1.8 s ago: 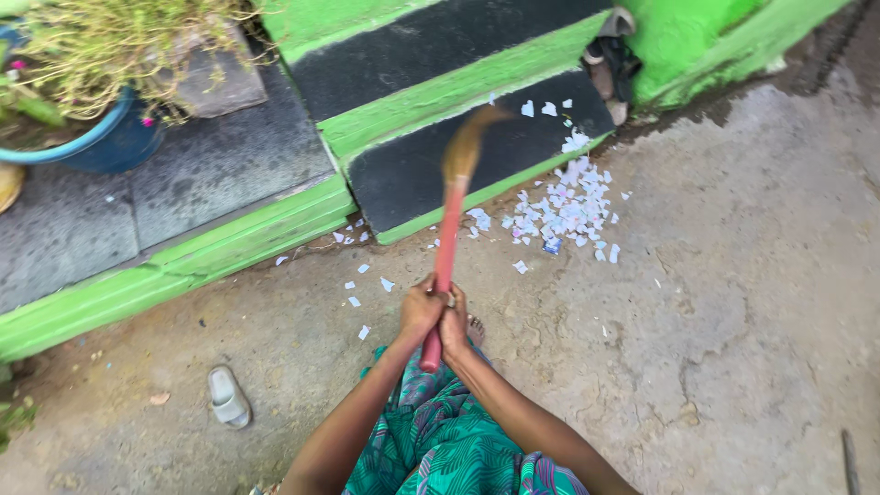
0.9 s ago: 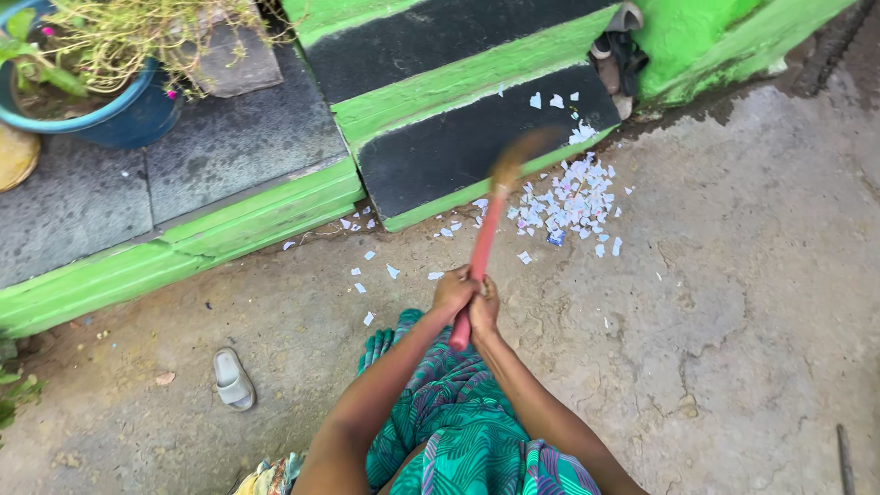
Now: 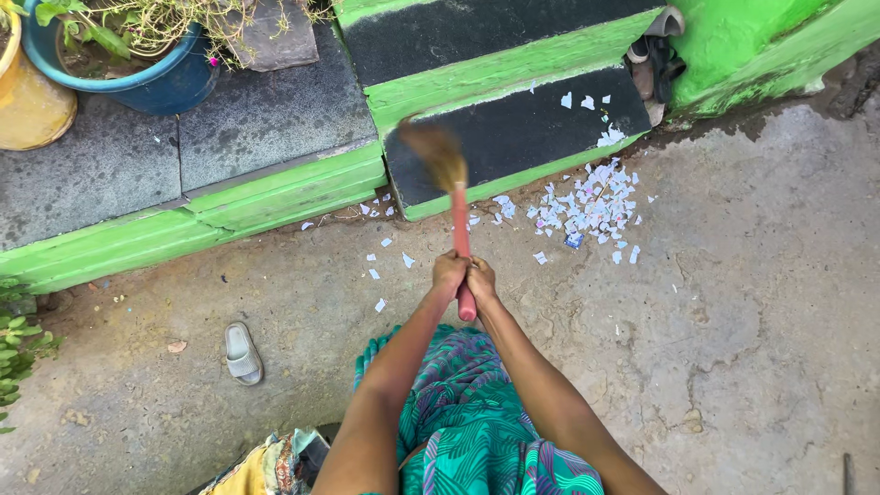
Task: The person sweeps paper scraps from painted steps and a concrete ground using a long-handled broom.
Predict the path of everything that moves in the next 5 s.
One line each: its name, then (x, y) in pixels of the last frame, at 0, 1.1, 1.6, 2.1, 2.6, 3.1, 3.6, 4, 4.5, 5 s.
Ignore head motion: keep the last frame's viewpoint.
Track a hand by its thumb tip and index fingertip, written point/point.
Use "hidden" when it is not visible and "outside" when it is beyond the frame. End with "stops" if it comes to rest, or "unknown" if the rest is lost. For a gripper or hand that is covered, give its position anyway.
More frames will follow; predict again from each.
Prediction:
grass broom with pink handle: (459, 217) (457, 241) (446, 241) (441, 298) (344, 313) (331, 290) (316, 278) (306, 262) (333, 261) (294, 267)
left hand: (469, 259)/(463, 255) (474, 288)/(472, 284) (474, 290)/(473, 287) (454, 323)/(451, 328) (393, 330)/(382, 327) (346, 308)/(347, 304) (359, 283)/(364, 294) (354, 282)/(354, 303) (350, 284)/(347, 292) (311, 297)/(308, 305)
right hand: (462, 260)/(462, 249) (465, 296)/(465, 283) (470, 298)/(469, 286) (454, 332)/(447, 336) (388, 360)/(368, 335) (337, 327)/(335, 325) (350, 298)/(347, 299) (352, 305)/(341, 299) (328, 291)/(326, 292) (284, 304)/(284, 302)

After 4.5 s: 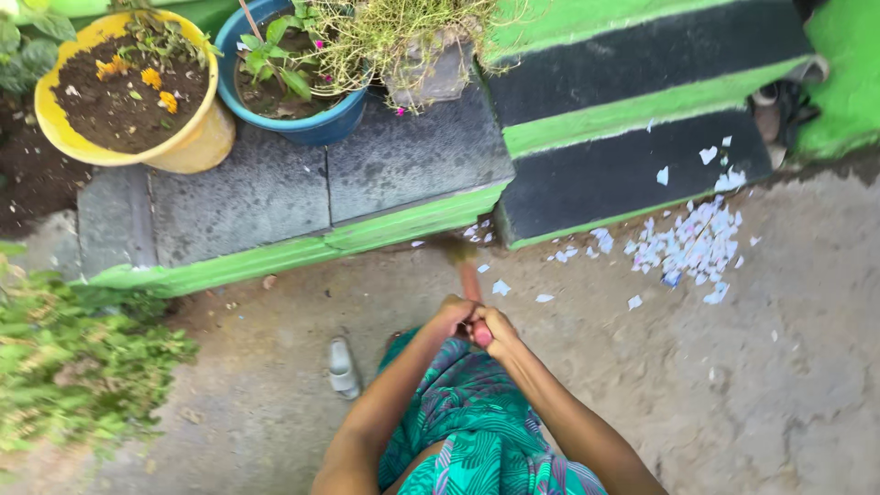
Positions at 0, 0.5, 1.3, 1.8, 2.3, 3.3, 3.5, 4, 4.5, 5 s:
grass broom with pink handle: (469, 281) (431, 285) (431, 298) (427, 314) (404, 309) (417, 288) (425, 313) (426, 313) (433, 323) (424, 317)
left hand: (483, 304)/(480, 312) (444, 315)/(440, 323) (422, 353)/(420, 346) (406, 370)/(410, 365) (390, 367)/(387, 366) (411, 342)/(411, 342) (412, 360)/(411, 357) (403, 356)/(407, 352) (406, 358)/(410, 358) (405, 367)/(411, 360)
right hand: (468, 312)/(465, 313) (425, 323)/(424, 320) (394, 365)/(417, 343) (384, 371)/(400, 353) (360, 373)/(381, 351) (400, 337)/(400, 331) (393, 352)/(398, 345) (386, 361)/(390, 349) (394, 367)/(402, 354) (397, 375)/(412, 362)

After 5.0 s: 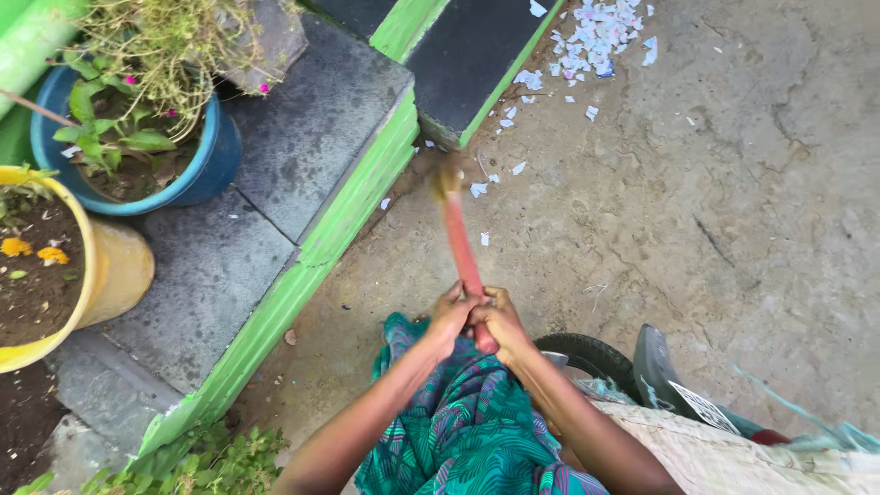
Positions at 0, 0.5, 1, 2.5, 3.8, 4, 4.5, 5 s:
grass broom with pink handle: (459, 245) (464, 247) (457, 248) (516, 227) (515, 202) (527, 237) (457, 168) (517, 196)
left hand: (476, 295)/(475, 287) (474, 301)/(476, 289) (486, 304)/(480, 303) (557, 312)/(557, 312) (494, 298)/(488, 300) (483, 285)/(477, 290) (442, 190)/(439, 195) (454, 232)/(453, 231)
right hand: (474, 307)/(478, 289) (473, 319)/(482, 292) (475, 324)/(482, 296) (550, 322)/(550, 303) (477, 299)/(496, 292) (466, 272)/(462, 277) (430, 187)/(421, 188) (446, 222)/(445, 222)

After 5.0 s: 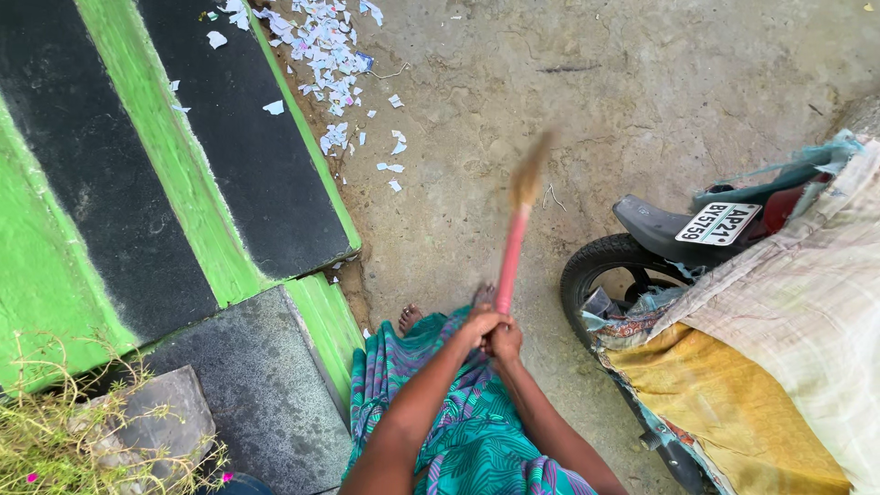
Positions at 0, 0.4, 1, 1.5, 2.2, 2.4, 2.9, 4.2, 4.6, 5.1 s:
grass broom with pink handle: (516, 238) (473, 235) (570, 255) (527, 185) (485, 135) (542, 115) (561, 132) (593, 28) (647, 114) (554, 17)
left hand: (512, 318)/(502, 313) (499, 285)/(496, 294) (548, 274)/(549, 280) (558, 261)/(534, 247) (508, 196)/(502, 192) (539, 200)/(524, 182) (567, 168)/(557, 170) (625, 98)/(610, 89) (632, 129)/(624, 134) (595, 76)/(575, 70)
right hand: (495, 316)/(491, 315) (485, 289)/(480, 288) (539, 272)/(537, 268) (551, 261)/(543, 249) (500, 195)/(492, 189) (534, 192)/(536, 178) (554, 169)/(547, 173) (612, 101)/(612, 96) (627, 112)/(619, 118) (588, 78)/(578, 71)

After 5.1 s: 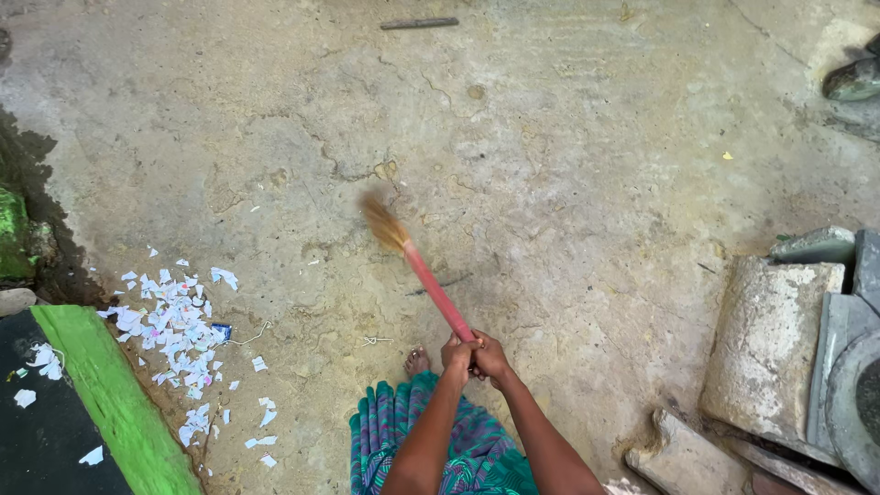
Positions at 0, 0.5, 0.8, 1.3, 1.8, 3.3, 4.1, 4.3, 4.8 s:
grass broom with pink handle: (424, 275) (593, 334) (524, 276) (528, 238) (535, 273) (634, 159) (594, 112) (651, 135) (535, 89)
left hand: (481, 339)/(461, 324) (582, 351)/(570, 361) (531, 314)/(531, 325) (561, 334)/(556, 330) (549, 325)/(546, 330) (653, 225)/(630, 225) (662, 182)/(656, 183) (664, 175)/(657, 180) (604, 127)/(580, 132)
right hand: (472, 347)/(462, 333) (572, 349)/(564, 353) (521, 318)/(516, 323) (548, 338)/(549, 319) (535, 326)/(533, 326) (649, 228)/(643, 226) (647, 188)/(641, 180) (650, 176)/(645, 187) (603, 129)/(592, 125)

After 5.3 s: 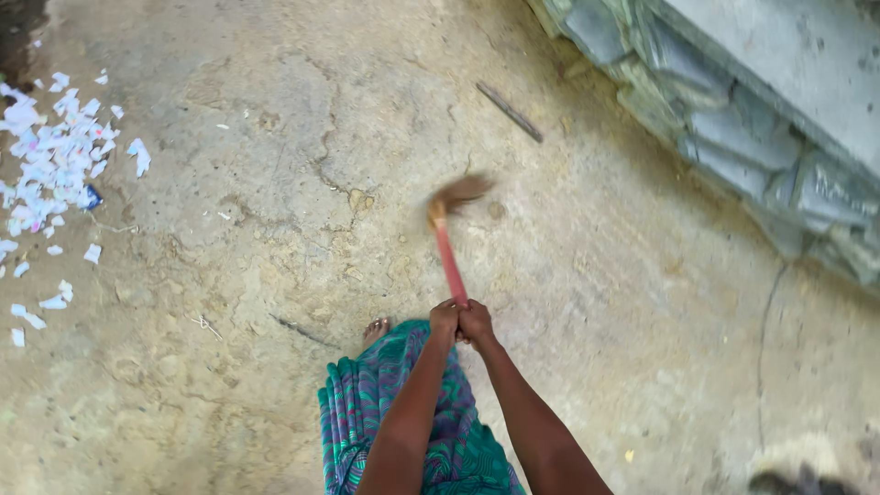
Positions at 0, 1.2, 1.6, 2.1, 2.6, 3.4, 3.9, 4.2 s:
grass broom with pink handle: (445, 247) (468, 270) (383, 295) (419, 333) (360, 266) (325, 299) (398, 359) (373, 252)
left hand: (467, 303)/(461, 294) (493, 319)/(496, 329) (436, 330)/(426, 323) (443, 357)/(451, 365) (424, 322)/(409, 314) (408, 331)/(388, 326) (437, 312)/(447, 311) (438, 260)/(437, 256)
right hand: (460, 309)/(456, 309) (487, 330)/(484, 337) (430, 335)/(428, 338) (434, 367)/(438, 381) (415, 329)/(413, 330) (404, 345)/(398, 336) (448, 334)/(454, 329) (434, 273)/(441, 261)

